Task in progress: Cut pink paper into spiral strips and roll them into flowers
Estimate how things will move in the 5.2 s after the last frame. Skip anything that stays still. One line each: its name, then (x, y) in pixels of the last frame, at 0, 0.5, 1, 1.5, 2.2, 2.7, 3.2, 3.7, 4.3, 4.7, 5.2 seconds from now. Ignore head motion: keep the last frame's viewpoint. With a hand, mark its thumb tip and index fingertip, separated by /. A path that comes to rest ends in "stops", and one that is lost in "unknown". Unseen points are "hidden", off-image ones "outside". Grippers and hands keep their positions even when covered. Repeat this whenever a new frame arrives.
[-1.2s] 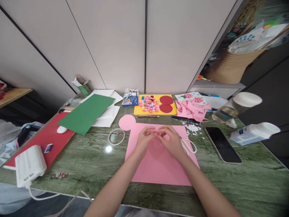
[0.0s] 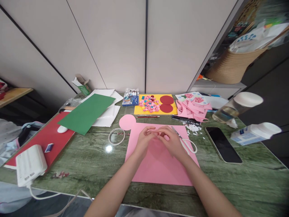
left hand: (157, 134)/(155, 128) (160, 136)/(157, 130) (157, 135)/(155, 129) (158, 135)/(156, 129) (160, 135)/(156, 129) (162, 136)/(157, 131) (161, 136)/(157, 130) (160, 135)/(156, 129) (161, 135)/(157, 130) stops
right hand: (158, 135)/(155, 134) (160, 136)/(158, 135) (158, 135)/(156, 134) (159, 135)/(156, 134) (159, 136)/(156, 134) (160, 135)/(158, 135) (160, 136)/(159, 135) (159, 135)/(156, 134) (159, 136)/(159, 136) (159, 135)/(155, 135) (159, 136)/(161, 137)

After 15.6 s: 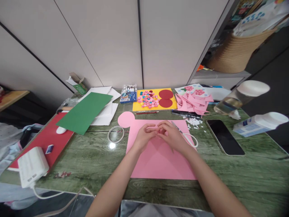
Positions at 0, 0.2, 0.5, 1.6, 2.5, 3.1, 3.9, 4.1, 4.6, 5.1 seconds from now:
left hand: (159, 132)/(155, 126) (159, 132)/(155, 126) (160, 135)/(156, 127) (160, 137)/(158, 128) (161, 138)/(158, 130) (160, 134)/(156, 127) (161, 134)/(157, 127) (161, 133)/(156, 127) (159, 132)/(154, 125) (159, 131)/(154, 124)

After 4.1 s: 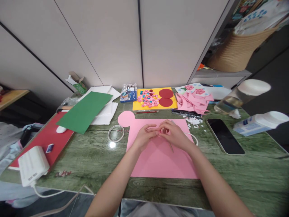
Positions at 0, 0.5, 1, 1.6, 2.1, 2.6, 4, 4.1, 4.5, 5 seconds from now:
rolled pink paper spiral: (158, 132) (159, 132) (158, 133) (158, 131) (160, 132) (163, 139) (156, 130) (156, 125) (163, 105) (163, 110)
left hand: (161, 133)/(156, 126) (159, 131)/(154, 124) (160, 130)/(154, 123) (159, 130)/(153, 124) (159, 131)/(156, 126) (165, 137)/(161, 130) (157, 129)/(153, 123) (156, 123)/(152, 117) (163, 102)/(157, 94) (164, 109)/(159, 97)
right hand: (160, 133)/(158, 132) (160, 131)/(156, 129) (161, 130)/(158, 130) (160, 129)/(158, 128) (164, 131)/(162, 131) (165, 139)/(161, 136) unknown

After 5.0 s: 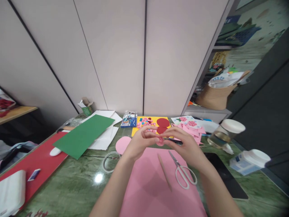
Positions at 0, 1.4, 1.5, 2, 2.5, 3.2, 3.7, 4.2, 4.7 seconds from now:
rolled pink paper spiral: (160, 141) (162, 140) (162, 142) (163, 144) (164, 143) (164, 143) (166, 149) (165, 143) (161, 140)
left hand: (161, 140)/(157, 129) (163, 138)/(158, 131) (164, 141)/(159, 133) (165, 145)/(162, 135) (165, 144)/(162, 134) (166, 143)/(162, 134) (166, 151)/(165, 140) (166, 144)/(163, 134) (161, 141)/(157, 131)
right hand: (165, 141)/(160, 138) (164, 140)/(162, 138) (164, 142)/(162, 141) (165, 145)/(162, 145) (165, 144)/(162, 141) (165, 144)/(164, 143) (167, 151)/(163, 150) (166, 143)/(164, 142) (167, 138)/(164, 136)

